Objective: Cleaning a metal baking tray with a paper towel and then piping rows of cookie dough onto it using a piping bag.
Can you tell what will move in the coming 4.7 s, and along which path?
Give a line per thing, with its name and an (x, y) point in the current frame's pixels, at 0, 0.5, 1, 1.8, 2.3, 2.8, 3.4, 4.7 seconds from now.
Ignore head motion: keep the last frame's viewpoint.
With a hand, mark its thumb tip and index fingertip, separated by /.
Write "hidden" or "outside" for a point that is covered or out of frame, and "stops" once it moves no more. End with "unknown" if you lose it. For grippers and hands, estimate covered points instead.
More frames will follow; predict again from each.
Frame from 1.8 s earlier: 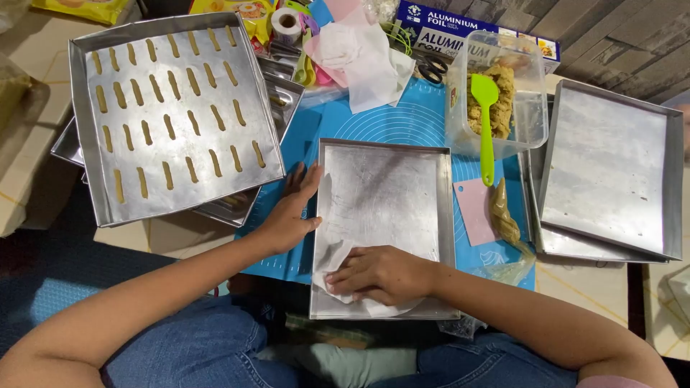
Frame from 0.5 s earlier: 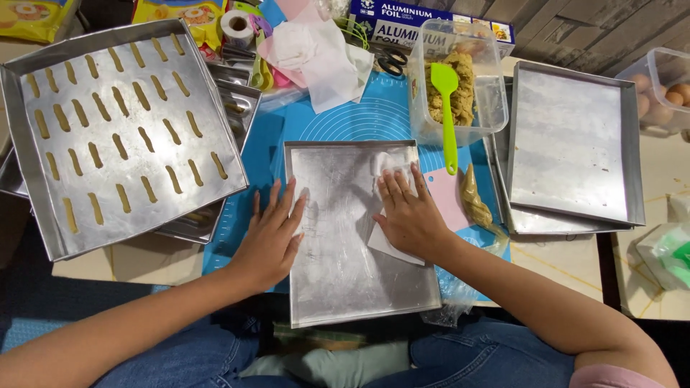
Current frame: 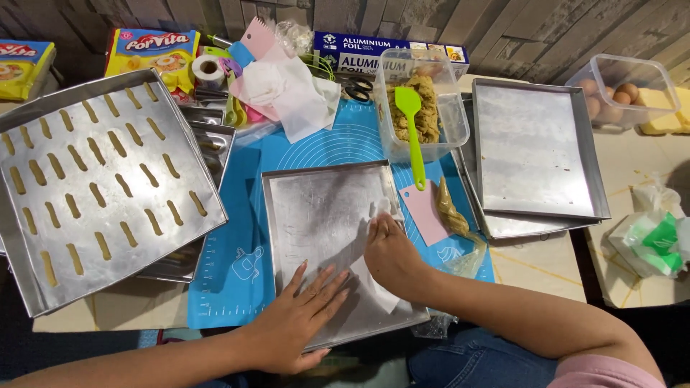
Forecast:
metal baking tray: (340, 253) (335, 248) (326, 232) (326, 230) (322, 222) stops
white paper towel: (377, 259) (383, 196) (363, 188) (387, 238) (367, 228) (340, 217) stops
left hand: (332, 352)/(350, 291) (323, 347)/(338, 273) (317, 330)/(327, 256) (314, 327)/(325, 256) (317, 318)/(322, 245) (315, 318)/(325, 249) (315, 319)/(331, 258) (316, 318)/(329, 256)
right hand: (377, 245)/(369, 219) (395, 190)/(375, 173) (360, 176)/(354, 160) (406, 219)/(389, 212) (368, 219)/(356, 213) (357, 222)/(344, 191) (381, 283)/(391, 255) (375, 243)/(379, 240)

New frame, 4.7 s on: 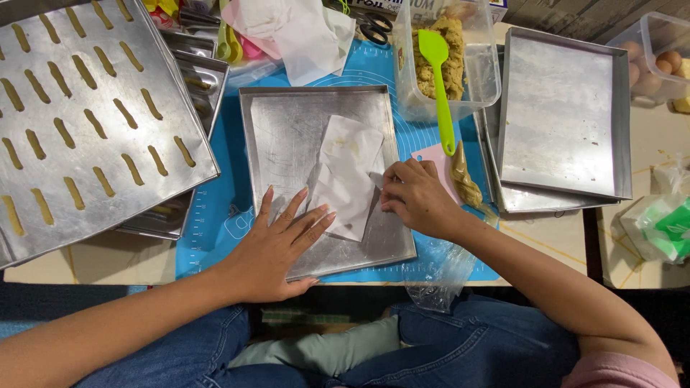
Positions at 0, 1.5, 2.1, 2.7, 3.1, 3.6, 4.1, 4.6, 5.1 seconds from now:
white paper towel: (346, 176) (341, 179) (342, 176) (341, 177) (355, 134) (365, 201) (386, 236) (365, 237) (395, 163)
left hand: (315, 280)/(333, 218) (314, 282)/(329, 219) (314, 282)/(329, 218) (316, 282)/(330, 220) (315, 278)/(329, 218) (315, 276)/(326, 216) (316, 281)/(323, 213) (297, 301)/(287, 201) (291, 298)/(281, 202)
right hand: (381, 207)/(386, 203) (368, 160)/(358, 155) (357, 159)/(357, 132) (359, 153)/(346, 144) (373, 139)/(358, 136) (393, 200)/(362, 211) (398, 242)/(387, 252) (371, 244)/(367, 241) (396, 165)/(392, 156)

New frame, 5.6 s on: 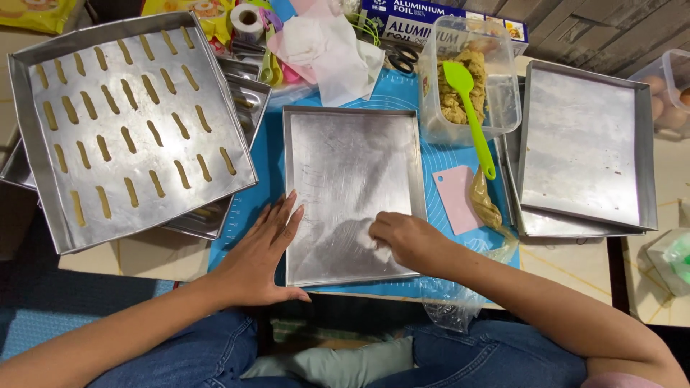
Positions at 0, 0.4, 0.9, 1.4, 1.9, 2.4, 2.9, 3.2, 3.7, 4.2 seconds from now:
metal baking tray: (356, 194) (356, 195) (356, 198) (359, 198) (360, 198) (360, 197) (364, 181) stops
white paper towel: (376, 239) (387, 167) (327, 236) (408, 122) (369, 115) (297, 115) (319, 171) (335, 211) (366, 244) (364, 177)
left hand: (314, 303)/(307, 207) (305, 255)/(297, 196) (292, 241)/(288, 193) (294, 241)/(286, 192) (291, 238)/(282, 186) (293, 237)/(283, 188) (300, 241)/(298, 196) (303, 240)/(300, 196) (308, 244)/(315, 201) (337, 274)/(312, 195)
right hand: (382, 237)/(375, 238) (401, 168)/(397, 171) (339, 255)/(334, 244) (406, 132)/(409, 139) (363, 144)/(350, 122) (314, 139)/(284, 125) (317, 194)/(297, 200) (341, 235)/(318, 241) (394, 256)/(364, 266) (371, 205)/(348, 192)

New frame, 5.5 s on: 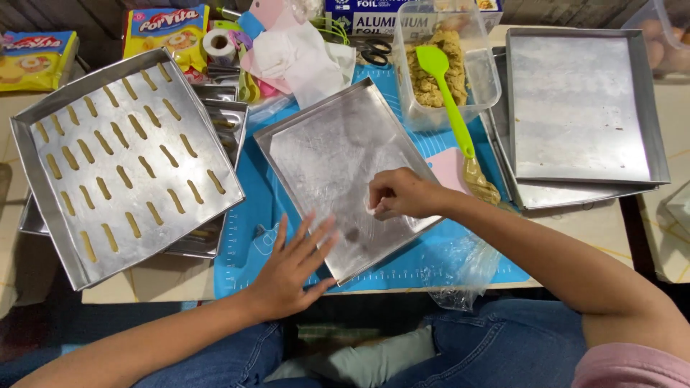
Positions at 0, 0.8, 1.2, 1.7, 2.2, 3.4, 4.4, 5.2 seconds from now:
white paper towel: (376, 204) (353, 220) (352, 180) (356, 236) (380, 146) (353, 236) (410, 223) (359, 243)
left hand: (339, 281)/(342, 236) (319, 283)/(309, 284) (308, 276)/(300, 279) (305, 273)/(300, 274) (309, 274)/(298, 275) stops
right hand: (378, 211)/(374, 209) (358, 229)/(350, 231) (348, 180)/(337, 182) (369, 235)/(356, 244) (388, 138)/(384, 146) (371, 247)/(356, 247) (421, 221)/(418, 226) (369, 245)/(353, 244)

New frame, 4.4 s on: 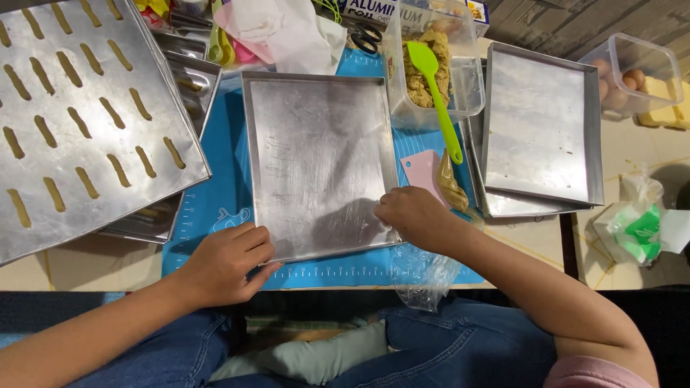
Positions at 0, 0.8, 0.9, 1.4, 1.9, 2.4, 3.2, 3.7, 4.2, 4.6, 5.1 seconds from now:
metal baking tray: (322, 165) (322, 162) (323, 162) (323, 162) (326, 164) (334, 165) (333, 164) (332, 165) (332, 167) (341, 171) (335, 172)
white paper towel: (384, 219) (334, 235) (334, 234) (314, 235) (268, 248) (268, 199) (264, 72) (302, 100) (331, 207) (408, 191) (429, 168)
left hand: (277, 263)/(263, 265) (280, 263)/(264, 264) (279, 264)/(264, 263) (245, 230)/(252, 228) (250, 236)/(256, 202) (254, 239)/(251, 194) (262, 243)/(252, 191) (262, 244)/(262, 199) (265, 241)/(253, 187) (296, 264)/(292, 241) (299, 258)/(303, 248)
right hand: (395, 218)/(391, 222) (344, 238)/(327, 236) (354, 239)/(330, 237) (321, 245)/(315, 245) (281, 259)/(270, 260) (272, 196)/(267, 200) (254, 97)/(246, 81) (302, 113)/(290, 115) (330, 210)/(326, 212) (410, 187)/(398, 189) (436, 159)/(426, 156)

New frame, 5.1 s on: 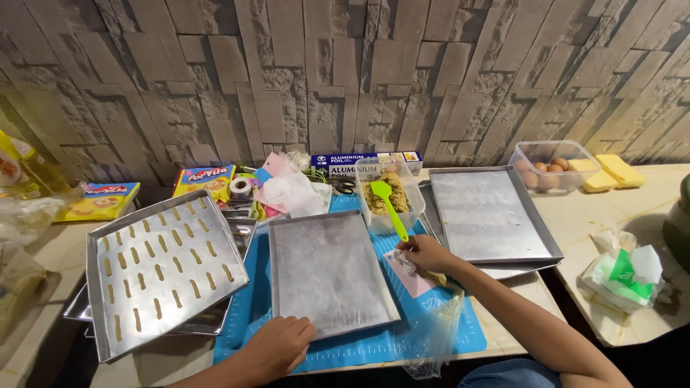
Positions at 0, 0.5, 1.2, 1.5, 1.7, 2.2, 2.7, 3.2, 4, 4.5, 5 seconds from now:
metal baking tray: (329, 274) (295, 225) (258, 221) (260, 220) (260, 215) (265, 231) (275, 231) (325, 292) (330, 305) (323, 301) (318, 291)
white paper towel: (402, 260) (405, 255) (399, 253) (398, 250) (399, 250) (407, 255) (406, 255) (418, 253) (381, 260) (381, 260) (346, 272)
left hand: (310, 350)/(312, 340) (274, 291)/(275, 295) (242, 261)/(236, 251) (239, 261)/(230, 250) (236, 264)/(231, 251) (232, 282)/(229, 269) (245, 305)/(239, 302) (294, 384)/(282, 380) outside outside/(314, 385) outside/(337, 333)
right hand: (403, 252)/(398, 252) (411, 249)/(402, 249) (404, 245)/(394, 241) (405, 247)/(396, 238) (405, 245)/(395, 240) (408, 247)/(409, 246) (415, 252)/(408, 248) (421, 245)/(420, 244) (382, 254)/(382, 251) (383, 253)/(379, 251) (349, 301)/(340, 274)

